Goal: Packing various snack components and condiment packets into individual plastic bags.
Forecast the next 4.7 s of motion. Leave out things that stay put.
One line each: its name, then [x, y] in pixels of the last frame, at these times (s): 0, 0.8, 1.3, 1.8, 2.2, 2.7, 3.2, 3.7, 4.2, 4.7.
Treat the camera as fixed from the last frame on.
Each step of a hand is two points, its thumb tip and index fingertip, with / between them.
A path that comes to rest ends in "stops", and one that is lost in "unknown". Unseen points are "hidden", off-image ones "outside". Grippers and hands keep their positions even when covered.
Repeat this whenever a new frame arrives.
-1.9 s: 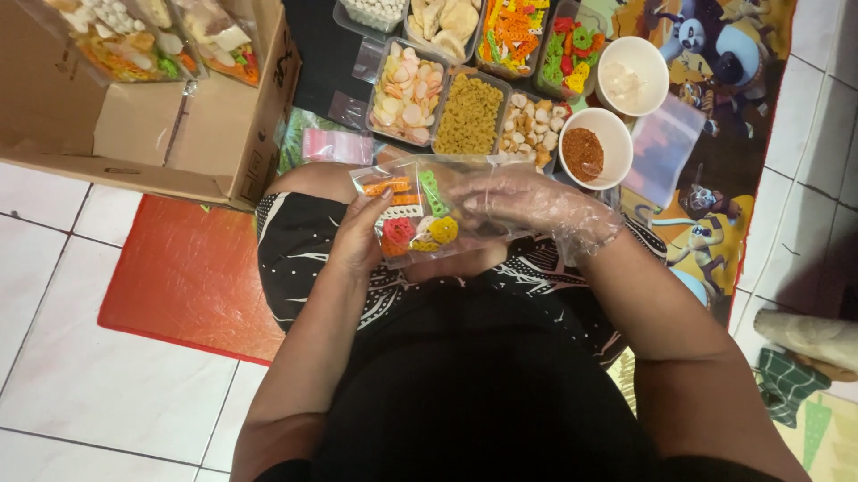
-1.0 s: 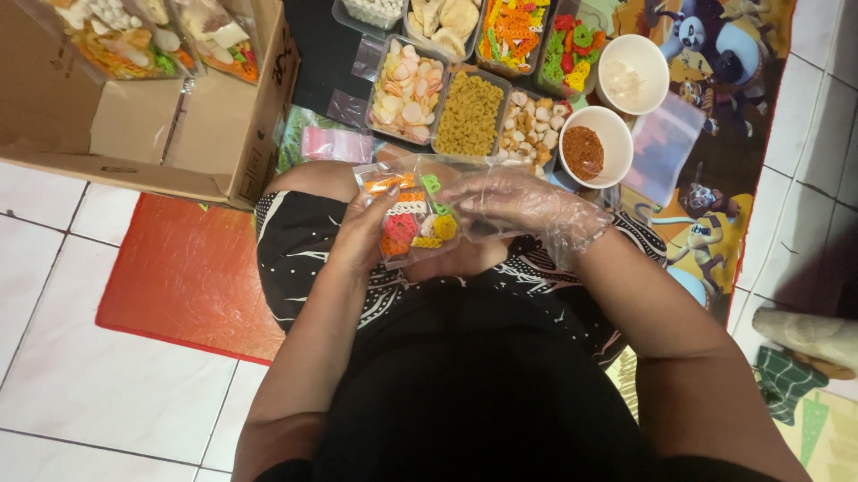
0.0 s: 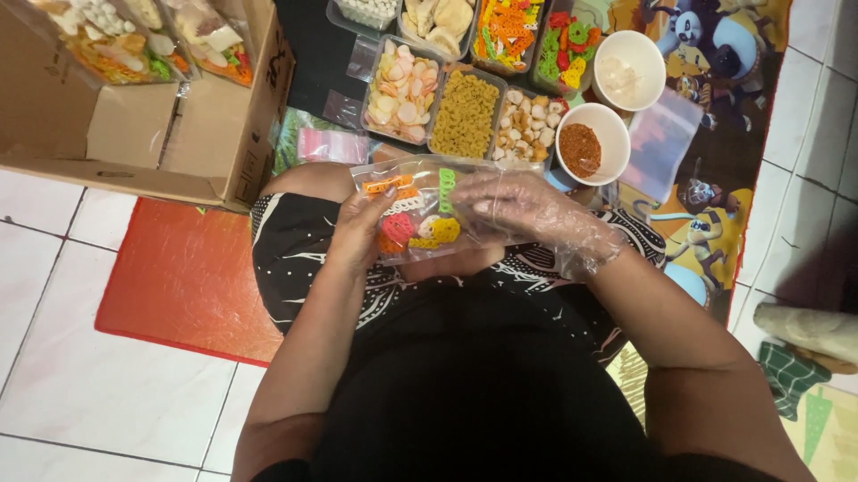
right hand: [482, 206]/[457, 199] [469, 202]/[445, 192] [465, 213]/[443, 201] [480, 209]/[453, 199] [479, 203]/[457, 195] [473, 208]/[455, 179] [471, 192]/[456, 176] [472, 189]/[465, 180] [467, 188]/[466, 176] [468, 188]/[455, 183]

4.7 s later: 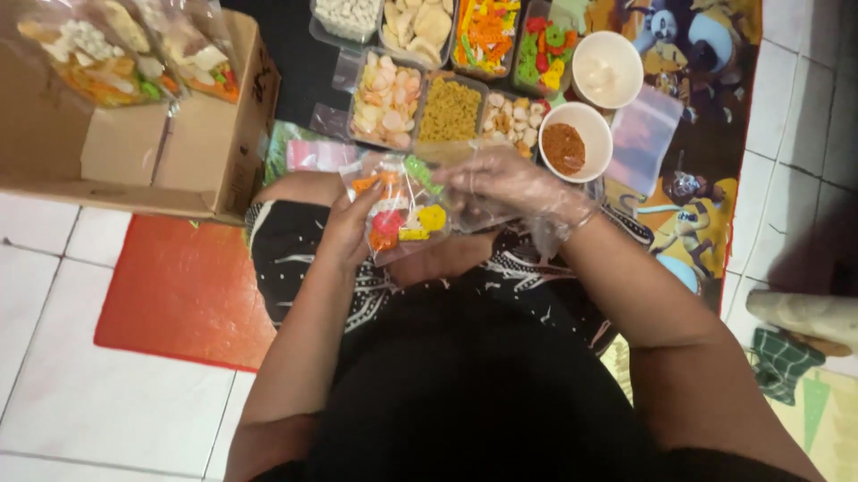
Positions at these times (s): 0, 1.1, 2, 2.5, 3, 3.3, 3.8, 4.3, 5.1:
clear zip bag with colorful crackers: [426, 201] [446, 238] [453, 259] [458, 266] [463, 269] [463, 272] [463, 267] [466, 262] [471, 259]
left hand: [377, 184]/[379, 181] [403, 202]/[396, 184] [413, 216]/[388, 183] [421, 228]/[427, 226] [425, 227]/[433, 225] stops
right hand: [453, 184]/[441, 181] [496, 282]/[465, 261] [499, 282]/[470, 242] [509, 293]/[480, 265] [508, 300]/[487, 268] [501, 299]/[480, 277] [511, 268]/[475, 251] [508, 252]/[471, 244] [508, 238]/[473, 242]

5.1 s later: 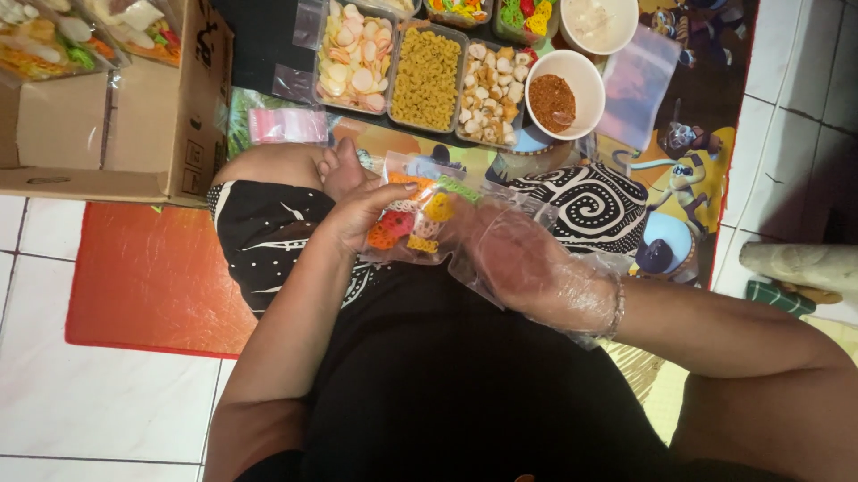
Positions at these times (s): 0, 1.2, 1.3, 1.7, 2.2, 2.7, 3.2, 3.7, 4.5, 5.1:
left hand: [407, 191]/[413, 187] [405, 192]/[412, 190] [408, 194]/[414, 191] [406, 194]/[413, 189] [407, 191]/[415, 189] [404, 190]/[412, 189] [403, 192]/[411, 191] [407, 192]/[415, 189] [401, 192]/[410, 189] [396, 192]/[367, 141]
right hand: [490, 207]/[451, 212] [490, 258]/[475, 248] [488, 265]/[486, 259] [482, 243]/[455, 222] [461, 260]/[444, 223] [466, 256]/[453, 217] [485, 240]/[448, 225] [468, 246]/[450, 204] [491, 255]/[438, 199] [478, 259]/[448, 196]

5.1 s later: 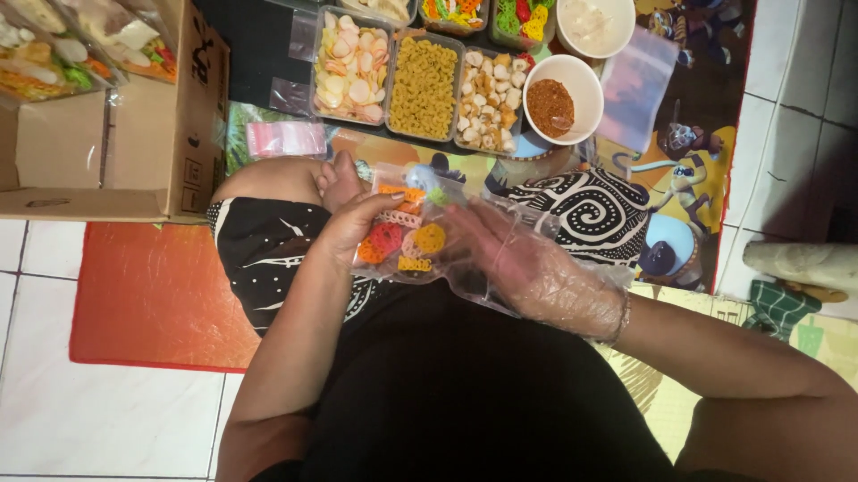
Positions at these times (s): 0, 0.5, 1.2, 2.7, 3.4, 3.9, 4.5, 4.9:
left hand: [391, 199]/[362, 148] [402, 200]/[408, 196] [400, 193]/[361, 154] [403, 200]/[408, 195] [407, 204]/[412, 200] stops
right hand: [473, 268]/[441, 206] [480, 255]/[456, 207] [510, 241]/[450, 224] [478, 262]/[450, 223] [469, 269]/[452, 208] [480, 265]/[448, 216] [480, 266]/[454, 223] [469, 278]/[452, 237]

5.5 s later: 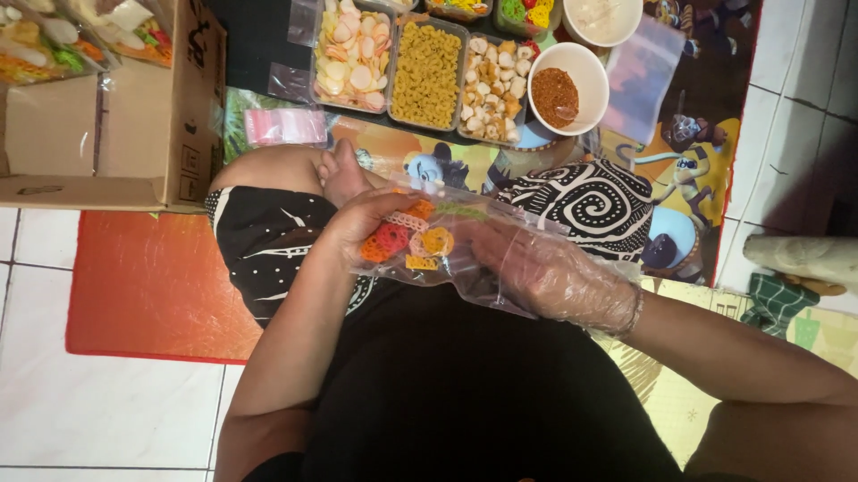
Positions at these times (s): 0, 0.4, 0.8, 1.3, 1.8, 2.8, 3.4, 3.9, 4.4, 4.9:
clear zip bag with colorful crackers: [453, 241] [450, 241] [450, 242] [452, 241] [453, 234] [455, 224] stops
left hand: [408, 201]/[415, 197] [409, 200]/[417, 196] [409, 199]/[416, 195] [411, 208]/[416, 200] [407, 198]/[409, 194] [413, 194]/[416, 188] [411, 195]/[416, 183] [416, 207]/[426, 180] [413, 203]/[417, 187] [415, 201]/[416, 191]
right hand: [486, 251]/[459, 235] [463, 261]/[456, 253] [465, 261]/[457, 248] [465, 264]/[453, 232] [501, 251]/[466, 211] [476, 234]/[462, 218] [489, 244]/[464, 210] [477, 247]/[461, 222] [485, 237]/[478, 237] [478, 231]/[457, 218]

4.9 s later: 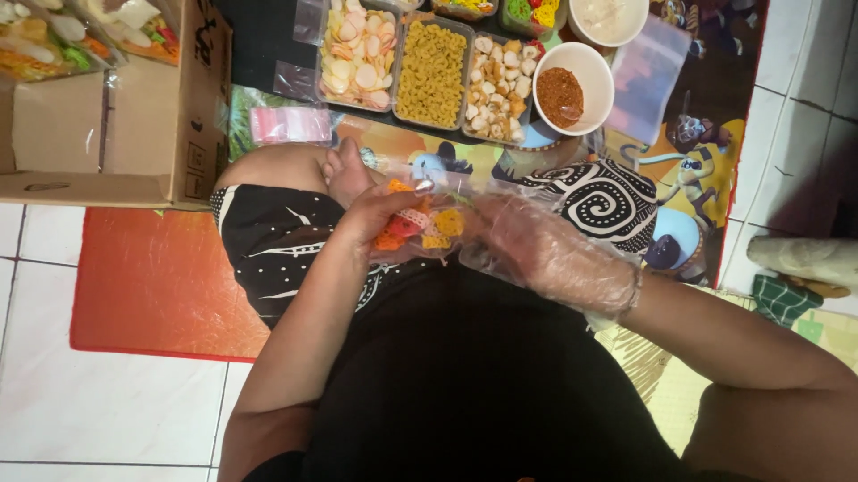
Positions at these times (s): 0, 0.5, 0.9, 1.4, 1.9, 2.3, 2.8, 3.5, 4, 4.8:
clear zip bag with colorful crackers: [459, 222] [460, 222] [461, 225] [457, 225] [455, 224] [457, 225] [458, 231] [458, 231] [458, 229] [501, 188]
left hand: [417, 200]/[418, 189] [427, 199]/[429, 198] [424, 201]/[427, 196] [425, 198]/[425, 196] [422, 200]/[422, 200] [417, 195]/[422, 199] [404, 196]/[410, 196] [414, 194]/[418, 199] [416, 193]/[423, 191] [428, 181]/[439, 164]
right hand: [481, 229]/[459, 216] [489, 242]/[474, 230] [495, 268]/[454, 228] [483, 245]/[445, 221] [467, 255]/[446, 222] [500, 255]/[441, 223] [487, 251]/[456, 235] [493, 256]/[457, 231] [486, 252]/[462, 221] [698, 214]/[594, 205]

